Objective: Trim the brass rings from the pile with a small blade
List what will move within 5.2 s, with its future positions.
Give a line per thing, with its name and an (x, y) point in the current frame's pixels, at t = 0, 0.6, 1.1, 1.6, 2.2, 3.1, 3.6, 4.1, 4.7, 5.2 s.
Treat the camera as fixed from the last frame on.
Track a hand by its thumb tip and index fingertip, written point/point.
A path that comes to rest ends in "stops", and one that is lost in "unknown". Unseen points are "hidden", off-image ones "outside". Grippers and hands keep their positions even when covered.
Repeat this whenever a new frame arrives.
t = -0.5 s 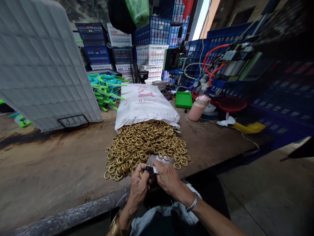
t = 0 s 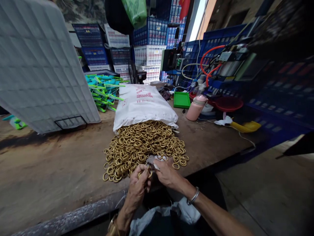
small blade with white wrapped handle: (154, 166) (186, 163) (176, 164) (165, 171) (157, 173) (154, 181) (133, 172) (124, 167) (143, 156) (190, 152)
brass ring: (150, 173) (156, 205) hidden hidden hidden hidden hidden hidden hidden hidden
brass ring: hidden hidden hidden (160, 174) (151, 179) (148, 183) hidden hidden hidden hidden
left hand: (148, 169)/(148, 172) (157, 204)/(154, 211) (150, 192)/(147, 193) (154, 195)/(151, 189) (155, 182)/(156, 185) (151, 181)/(150, 185) (108, 186)/(112, 187) (108, 168)/(110, 172) (124, 153)/(124, 158) (108, 143)/(110, 146)
right hand: (158, 169)/(154, 170) (182, 162)/(182, 167) (178, 167)/(179, 165) (164, 172)/(163, 173) (153, 175)/(154, 180) (160, 186)/(154, 182) (137, 172)/(131, 161) (128, 167)/(124, 159) (147, 157)/(144, 154) (184, 152)/(185, 147)

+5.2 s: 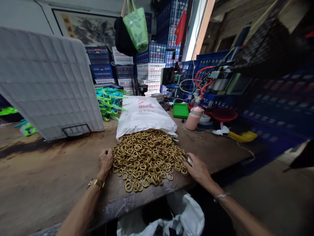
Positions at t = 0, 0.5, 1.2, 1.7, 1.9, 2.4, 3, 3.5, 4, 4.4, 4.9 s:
small blade with white wrapped handle: (189, 160) (183, 163) (167, 184) (168, 182) (170, 180) (173, 181) (168, 183) (162, 192) (169, 178) (155, 171) (166, 167)
brass ring: hidden hidden hidden hidden hidden (162, 186) (159, 188) (158, 190) (165, 197) (149, 209) hidden
left hand: (111, 150)/(112, 153) (112, 149)/(111, 153) (162, 196)/(163, 206) (165, 191)/(165, 196) (162, 188)/(161, 194) (161, 184)/(161, 191) (160, 188)/(161, 198) (159, 187)/(159, 194) (161, 196)/(163, 207) (153, 190)/(154, 187) (156, 177)/(154, 176)
right hand: (183, 160)/(184, 155) (180, 162)/(179, 159) (175, 186)/(169, 178) (176, 185)/(170, 181) (175, 183)/(171, 181) (165, 184)/(167, 190) (161, 182)/(162, 189) (170, 197)/(163, 194) (173, 182)/(168, 180) (161, 172)/(156, 170) (159, 168)/(160, 170)

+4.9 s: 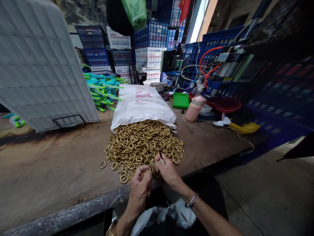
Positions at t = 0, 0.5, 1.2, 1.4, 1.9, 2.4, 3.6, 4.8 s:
small blade with white wrapped handle: (162, 159) (156, 169) (157, 168) (160, 166) (151, 176) (167, 162) (157, 178) (156, 176)
brass ring: (156, 172) (148, 171) (149, 172) (149, 170) (146, 175) (154, 183) hidden hidden
left hand: (151, 170)/(149, 168) (150, 177)/(152, 176) (148, 172)/(150, 179) (146, 172)/(147, 178) (147, 173)/(147, 178) (153, 182)/(152, 189) (152, 178)/(154, 180) (143, 179)/(143, 187)
right hand: (155, 160)/(156, 163) (149, 167)/(153, 173) (150, 167)/(153, 175) (153, 165)/(154, 174) (158, 180)/(151, 178) (172, 168)/(167, 165) (159, 179)/(155, 178) (150, 176)/(152, 183)

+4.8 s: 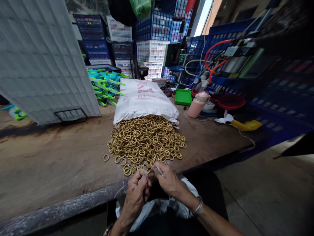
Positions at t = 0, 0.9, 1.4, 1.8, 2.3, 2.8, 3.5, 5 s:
small blade with white wrapped handle: (159, 170) (152, 164) (114, 164) (116, 163) (123, 166) (130, 166) (130, 171) (113, 166)
brass ring: (149, 172) (145, 184) (95, 204) (96, 194) hidden hidden hidden hidden
brass ring: hidden hidden (114, 156) (112, 157) (112, 173) (121, 171) (122, 171) (96, 200)
brass ring: (106, 157) (106, 157) (106, 157) (106, 157) (106, 157) (106, 157) (106, 157) (111, 171)
left hand: (147, 172)/(147, 179) (140, 187)/(141, 194) (95, 189)/(101, 183) (96, 179)/(101, 179) (111, 173)/(114, 177) (120, 172)/(122, 177) (123, 172)/(124, 179) (97, 182)/(103, 178)
right hand: (153, 169)/(155, 176) (158, 168)/(152, 167) (122, 163)/(115, 158) (124, 164)/(117, 162) (114, 167)/(119, 171) (122, 167)/(125, 172) (139, 170)/(133, 170) (114, 168)/(109, 171)

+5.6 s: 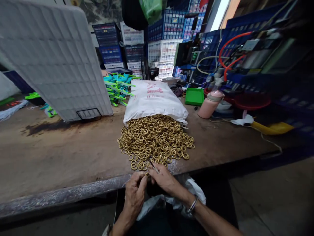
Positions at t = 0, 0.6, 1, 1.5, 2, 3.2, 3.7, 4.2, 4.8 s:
small blade with white wrapped handle: (154, 166) (163, 168) (158, 178) (164, 167) (151, 166) (169, 158) (170, 163) (166, 168) (164, 168)
brass ring: (147, 173) (156, 174) (154, 177) (156, 183) (143, 190) hidden hidden hidden hidden
brass ring: hidden hidden hidden hidden hidden (161, 171) (161, 170) (159, 173) (155, 172)
left hand: (148, 177)/(150, 179) (156, 175)/(155, 180) (154, 173)/(154, 180) (154, 183)/(153, 189) (144, 177)/(149, 177) (155, 173)/(160, 170) (159, 171)/(160, 173) (159, 173)/(159, 178) (153, 173)/(154, 177)
right hand: (149, 169)/(151, 177) (157, 168)/(157, 173) (163, 180)/(157, 180) (171, 172)/(165, 168) (159, 167)/(154, 165) (164, 170)/(165, 170) (164, 164)/(163, 170) (160, 167)/(164, 174) (158, 166)/(159, 174)

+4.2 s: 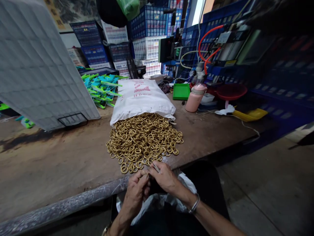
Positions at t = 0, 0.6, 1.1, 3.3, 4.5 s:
small blade with white wrapped handle: (156, 167) (153, 167) (147, 177) (149, 153) (143, 159)
brass ring: (148, 173) (143, 173) (140, 177) hidden hidden
left hand: (148, 174)/(148, 179) (141, 175)/(143, 178) (139, 174)/(141, 181) (137, 159)/(139, 162) (137, 156)/(138, 159)
right hand: (149, 167)/(153, 173) (146, 166)/(148, 175) (153, 179)/(146, 177) (141, 155)/(144, 158) (149, 162)/(144, 162)

